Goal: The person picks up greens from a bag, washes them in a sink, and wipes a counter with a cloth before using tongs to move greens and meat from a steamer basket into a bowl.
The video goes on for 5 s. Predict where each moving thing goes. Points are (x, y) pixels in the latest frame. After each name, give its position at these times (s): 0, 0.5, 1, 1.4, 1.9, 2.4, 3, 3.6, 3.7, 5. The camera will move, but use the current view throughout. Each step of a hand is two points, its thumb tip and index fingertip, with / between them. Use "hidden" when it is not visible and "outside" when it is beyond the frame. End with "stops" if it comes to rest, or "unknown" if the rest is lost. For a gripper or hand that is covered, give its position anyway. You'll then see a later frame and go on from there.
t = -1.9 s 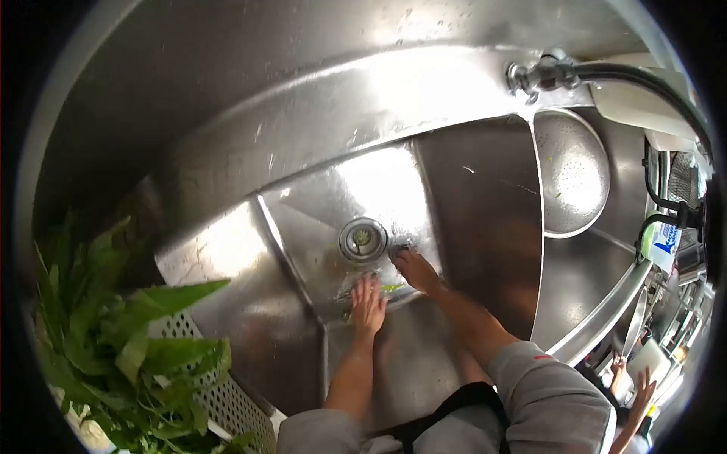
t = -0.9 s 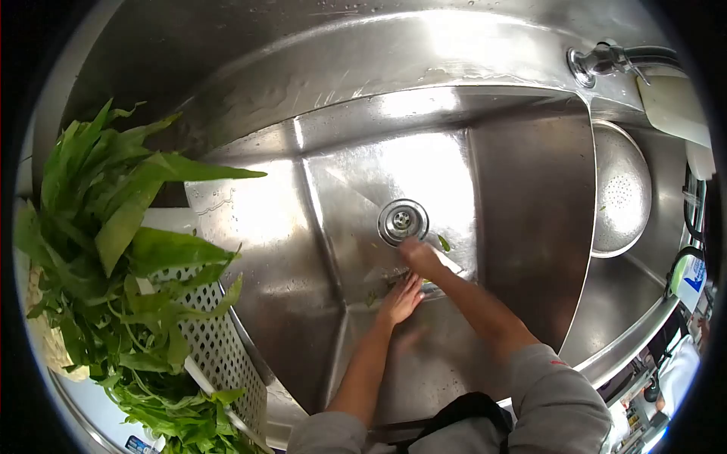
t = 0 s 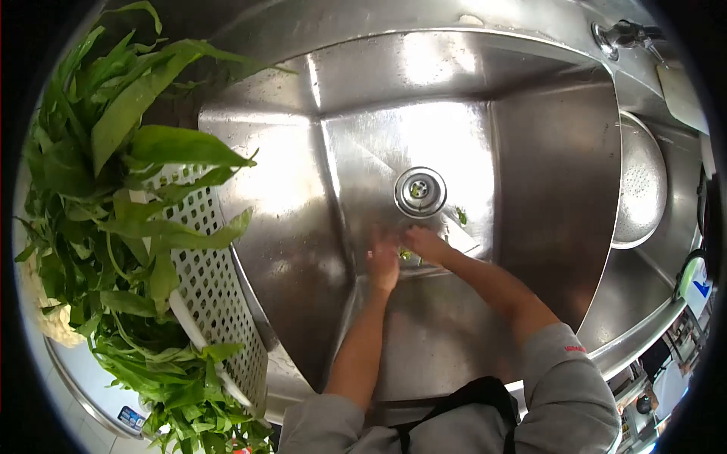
clump of green vegetable scraps: (407, 253) (428, 254) (444, 254) (444, 254) (441, 262) (432, 261) (428, 271) (447, 348) (451, 371) hidden
left hand: (402, 252)/(396, 237) (399, 263)/(394, 264) (402, 232)/(402, 221) (386, 237)/(365, 221) (411, 255)/(408, 247) (374, 267)/(364, 260) (368, 261)/(357, 254) (408, 260)/(402, 252) (413, 250)/(410, 243) (484, 318)/(471, 296)
right hand: (411, 240)/(406, 233) (420, 258)/(416, 252) (419, 194)/(419, 190) (421, 209)/(419, 206) (456, 240)/(452, 238) (439, 250)/(444, 239) (429, 269)/(425, 268) (432, 337)/(430, 331) (449, 363)/(442, 353) (683, 332)/(681, 325)

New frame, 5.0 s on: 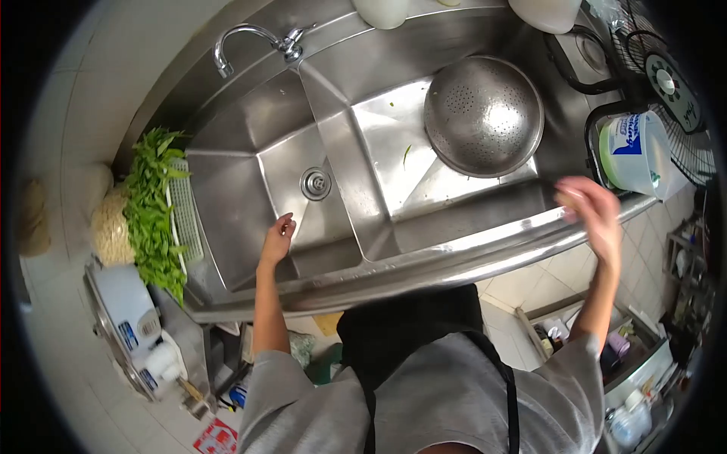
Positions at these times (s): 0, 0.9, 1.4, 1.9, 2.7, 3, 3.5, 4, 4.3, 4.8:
small green leaf scraps: (407, 153) hidden hidden (358, 157) (599, 233) (610, 219) hidden hidden hidden hidden
chrome faucet handle: (306, 30) (306, 30) (306, 30) (306, 30) (306, 30) (306, 30) (306, 30) (291, 35) (289, 46) (289, 46)
left hand: (293, 221)/(290, 213) (238, 283)/(235, 277) (237, 281)/(233, 275) (249, 237)/(248, 228) (289, 222)/(286, 205) (275, 256)/(267, 241) (265, 259)/(259, 245) (268, 212)/(268, 196) (258, 166)/(266, 158) (260, 152)/(270, 155)
right hand: (572, 192)/(564, 184) (385, 123)/(380, 118) (407, 217)/(406, 217) (340, 156)/(337, 157) (611, 226)/(608, 234) (612, 217)/(614, 221) (620, 235)/(617, 241) (294, 46)/(292, 27) (270, 85)/(278, 84) (261, 153)/(261, 160)

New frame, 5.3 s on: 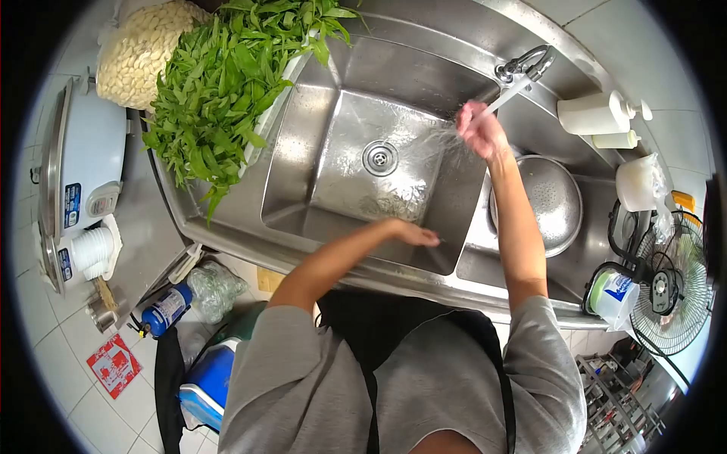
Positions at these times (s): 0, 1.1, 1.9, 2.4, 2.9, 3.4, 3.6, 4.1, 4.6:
chrome faucet handle: (508, 70) (508, 70) (508, 70) (508, 70) (508, 70) (532, 85) (542, 87) (542, 87) hidden
left hand: (435, 241)/(432, 233) (363, 177)/(363, 163) (410, 135)/(423, 145) (380, 232)/(376, 221) (459, 116)/(469, 122) (513, 129)/(507, 130) (539, 144)/(536, 127) (548, 116)/(544, 112) (571, 188)/(580, 163)
right hand: (469, 108)/(463, 112) (439, 139)/(432, 141) (441, 134)/(433, 136) (404, 237)/(406, 233) (476, 111)/(472, 111) (550, 79)/(546, 84) (542, 119)/(532, 118) (547, 223)/(559, 213) (575, 272)/(583, 258)

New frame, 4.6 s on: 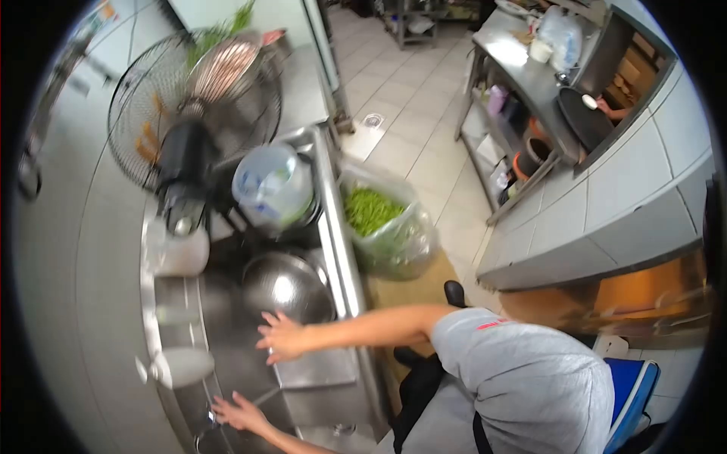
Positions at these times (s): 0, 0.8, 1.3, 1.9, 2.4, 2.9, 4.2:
left hand: (237, 391)/(219, 395) (401, 153)/(391, 144) (407, 62)/(407, 62) (466, 47)/(469, 49) (464, 49)/(467, 51) (465, 46)/(468, 54) (475, 16)/(472, 21)
right hand: (276, 357)/(263, 341) (449, 75)/(455, 67) (466, 56)/(475, 63) (467, 47)/(467, 51) (465, 56)/(468, 57) (468, 50)/(465, 50) (495, 7)/(495, 10)

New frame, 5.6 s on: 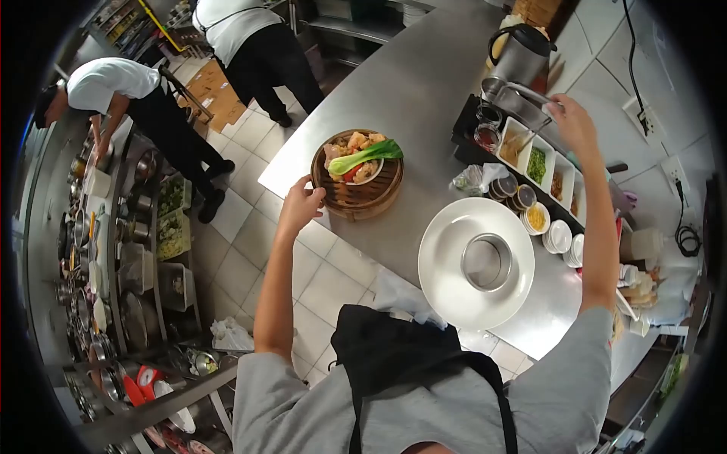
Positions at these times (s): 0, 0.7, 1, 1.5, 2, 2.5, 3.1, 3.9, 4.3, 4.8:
metal tongs: (527, 92) (379, 158) (375, 161) (427, 143) (530, 248) (522, 276) (507, 286) (512, 269) (485, 214) (417, 153)
green bok choy: (365, 155) (365, 155) (374, 165) (389, 140) (505, 229) (495, 259) (480, 262) (478, 271) stops
left hand: (323, 186)/(315, 176) (327, 194)/(315, 179) (306, 223)/(289, 205) (288, 282)/(274, 266) (320, 269)/(306, 249) (326, 268)/(313, 249) (316, 277)/(305, 260) (318, 290)/(309, 273) (326, 255)/(325, 242) (341, 201)/(322, 193)
right hand: (550, 102)/(551, 98) (399, 147)/(402, 143) (396, 147)/(395, 142) (455, 149)/(456, 141) (546, 265)/(545, 260) (534, 292)/(533, 289) (524, 296)/(527, 292) (529, 282)/(530, 278) (510, 230)/(511, 221) (437, 158)/(442, 153)

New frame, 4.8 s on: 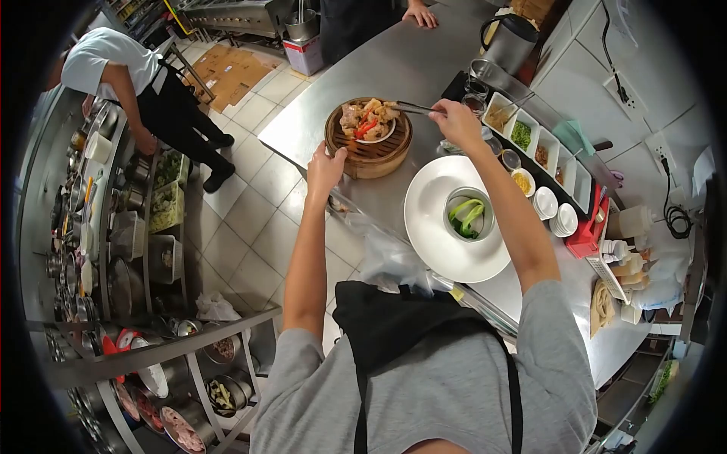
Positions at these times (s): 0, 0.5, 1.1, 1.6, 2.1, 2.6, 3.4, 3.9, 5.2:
metal tongs: (415, 108) (423, 118) (415, 115) (427, 113) (495, 178) (489, 202) (375, 104) (374, 105) (400, 99)
golden-brown piece of meat: (389, 111) (394, 111) (390, 109) (395, 102) (462, 169) (450, 205) stops
pale piece of meat: (351, 113) (351, 113) (351, 113) (351, 113) (351, 113) (351, 113) (351, 113) (358, 116) (370, 94)
left hand: (343, 146)/(325, 143) (348, 149)/(332, 144) (352, 149)/(334, 143) (348, 145)/(324, 145) (313, 182)/(298, 177) (305, 204)/(294, 197) (312, 210)/(305, 202) (311, 211)/(304, 201) (298, 229)/(290, 219)
right hand: (432, 112)/(437, 110) (440, 121)/(442, 120) (430, 119)/(434, 117) (440, 121)/(444, 119) (513, 189)/(515, 183) (507, 203)/(509, 197) (395, 98)/(399, 97) (396, 100)/(397, 95) (417, 106)/(417, 106)

